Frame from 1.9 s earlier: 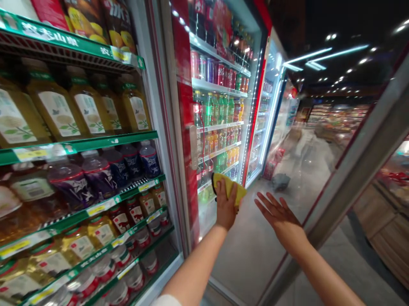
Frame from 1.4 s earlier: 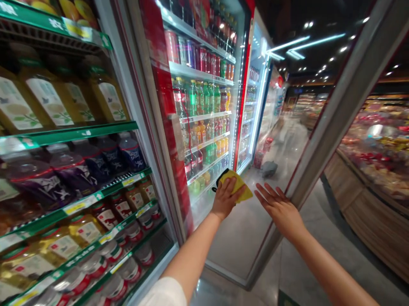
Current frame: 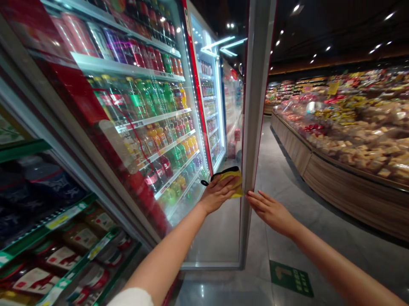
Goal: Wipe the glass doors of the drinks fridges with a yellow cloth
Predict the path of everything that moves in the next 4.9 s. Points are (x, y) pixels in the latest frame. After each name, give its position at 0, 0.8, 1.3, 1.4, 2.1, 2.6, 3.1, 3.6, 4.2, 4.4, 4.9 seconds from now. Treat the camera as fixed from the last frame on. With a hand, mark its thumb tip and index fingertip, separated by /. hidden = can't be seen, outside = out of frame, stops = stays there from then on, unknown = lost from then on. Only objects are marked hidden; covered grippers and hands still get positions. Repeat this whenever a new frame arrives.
yellow cloth with black trim: (228, 183) (198, 203) (195, 205) (191, 199) (171, 215) (176, 208) (156, 209) (146, 216) (136, 223) (134, 216) (136, 217)
glass fridge door with silver frame: (182, 102) (179, 105) (179, 113) (180, 115) (172, 119) (175, 123) (166, 124) (164, 129) (178, 190) (183, 200) (181, 199)
left hand: (226, 197)/(239, 194) (202, 209)/(212, 201) (191, 211)/(199, 201) (188, 208)/(195, 197) (174, 210)/(156, 204) (180, 206)/(167, 196) (164, 212)/(153, 201) (157, 219)/(148, 209) (143, 222)/(137, 214) (140, 215)/(135, 206) (139, 216)/(135, 207)
right hand: (255, 209)/(245, 203) (243, 212)/(233, 205) (236, 216)/(225, 206) (232, 213)/(219, 203) (218, 216)/(199, 207) (214, 213)/(203, 203) (208, 217)/(195, 209) (212, 213)/(194, 214) (206, 214)/(190, 213) (201, 223)/(189, 219) (209, 218)/(190, 223)

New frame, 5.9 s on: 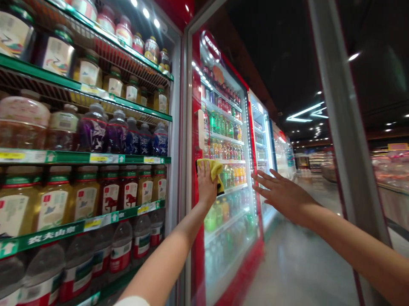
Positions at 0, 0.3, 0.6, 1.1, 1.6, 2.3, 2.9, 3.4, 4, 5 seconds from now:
yellow cloth with black trim: (210, 174) (235, 186) (251, 163) (276, 173) (306, 183) (271, 189) (262, 202) (232, 193) (217, 215) (196, 180)
glass fridge door with silver frame: (249, 149) (247, 150) (247, 146) (248, 141) (253, 138) (250, 142) (247, 145) (249, 151) (247, 156) hidden
left hand: (216, 176)/(211, 161) (239, 196)/(247, 179) (257, 174)/(259, 155) (279, 190)/(294, 170) (304, 195)/(333, 189) (279, 204)/(289, 181) (261, 216)/(272, 197) (238, 205)/(240, 185) (224, 214)/(218, 198) (195, 183)/(195, 169)
right hand: (264, 196)/(251, 189) (283, 205)/(268, 197) (297, 194)/(279, 189) (342, 195)/(325, 194) (384, 195)/(358, 195) (347, 197)/(320, 190) (306, 201)/(285, 192) (284, 206)/(261, 198) (274, 215)/(257, 208) unknown

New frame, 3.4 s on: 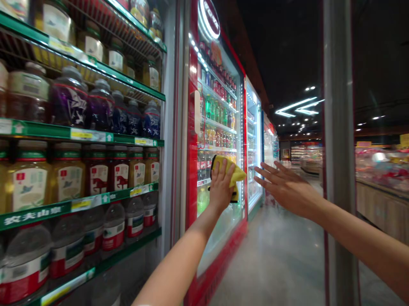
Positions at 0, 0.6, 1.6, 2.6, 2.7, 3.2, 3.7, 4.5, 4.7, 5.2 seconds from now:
yellow cloth with black trim: (227, 176) (211, 197) (190, 164) (181, 200) (181, 212) (195, 201) (199, 196) (253, 217) (272, 229) (289, 202)
glass fridge door with silver frame: (246, 136) (243, 141) hidden (229, 145) (229, 144) (236, 142) (240, 140) (242, 138) (243, 139) (243, 135)
left hand: (231, 187)/(235, 168) (216, 196)/(212, 181) (189, 167)/(189, 153) (183, 208)/(183, 189) (183, 221)/(183, 200) (202, 205)/(198, 192) (207, 198)/(202, 185) (257, 229)/(260, 212) (274, 237)/(290, 230) (290, 220)/(307, 210)
right hand: (274, 186)/(255, 180) (265, 194)/(249, 189) unknown

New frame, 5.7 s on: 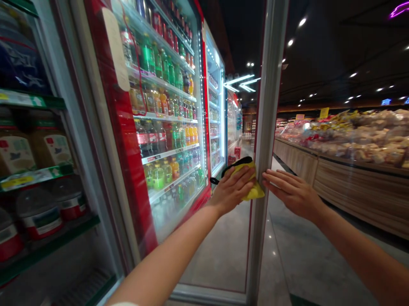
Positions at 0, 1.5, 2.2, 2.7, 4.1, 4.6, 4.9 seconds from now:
yellow cloth with black trim: (243, 179) (185, 202) (163, 223) (150, 215) (129, 215) (141, 216) (145, 226)
glass fridge door with silver frame: (182, 94) (185, 106) (181, 122) (180, 123) (174, 127) (178, 124) (181, 124)
left hand: (243, 195)/(252, 187) (187, 213)/(186, 195) (173, 220)/(156, 208) (157, 221)/(147, 204) (135, 224)/(131, 204) (151, 217)/(138, 205) (155, 223)/(141, 212)
right hand: (276, 190)/(261, 186) (219, 218)/(201, 209) (211, 220)/(197, 208) (207, 226)/(198, 213) (180, 238)/(171, 229) (192, 237)/(180, 229) (196, 239)/(186, 231)

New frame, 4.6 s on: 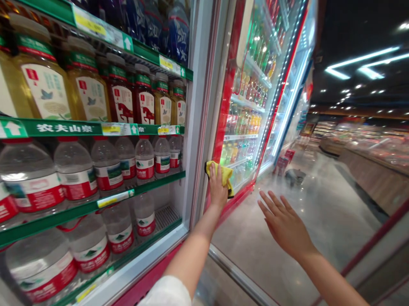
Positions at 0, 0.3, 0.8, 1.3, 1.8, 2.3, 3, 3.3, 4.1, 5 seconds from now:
yellow cloth with black trim: (220, 178) (221, 188) (228, 179) (250, 182) (270, 192) (311, 208) (331, 228) (324, 247) (286, 226) (251, 215)
glass fridge door with silver frame: (288, 98) (291, 98) (295, 93) (298, 87) (301, 88) (306, 88) (313, 81) (316, 82) (309, 93) (283, 100)
left hand: (226, 182)/(220, 168) (228, 188)/(220, 175) (236, 184)/(231, 170) (256, 191)/(257, 174) (270, 202)/(274, 182) (301, 216)/(323, 207) (330, 238)/(352, 245) (328, 253)/(342, 261) (283, 231)/(303, 232) (249, 222)/(256, 211)
right hand: (269, 215)/(257, 203) (274, 220)/(263, 207) (285, 225)/(274, 212) (311, 237)/(296, 223) (329, 244)/(309, 229) (349, 256)/(331, 245) (390, 283)/(368, 270) (384, 282)/(365, 271) (351, 277)/(330, 262) (287, 255)/(280, 230)

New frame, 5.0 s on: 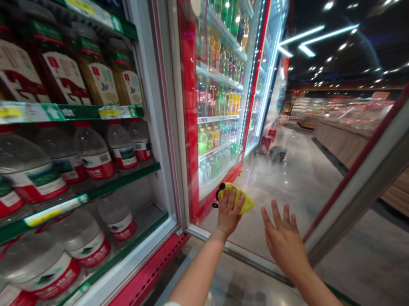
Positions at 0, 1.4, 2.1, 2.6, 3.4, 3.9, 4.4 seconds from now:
yellow cloth with black trim: (235, 198) (185, 185) (184, 165) (187, 207) (213, 193) (251, 197) (252, 187)
glass fridge door with silver frame: (252, 64) (236, 79) (234, 83) (232, 84) (246, 78) (252, 69) (253, 56)
left hand: (233, 205)/(238, 193) (187, 195)/(188, 178) (186, 172)/(188, 156) (187, 217)/(189, 196) (220, 199)/(215, 185) (247, 201)/(257, 191) (240, 197)/(248, 184)
right hand: (271, 229)/(262, 207) (267, 220)/(261, 204) (267, 215)/(261, 200) (270, 214)/(263, 200) (274, 213)/(264, 196) (291, 223)/(290, 206) (259, 207)/(256, 192)

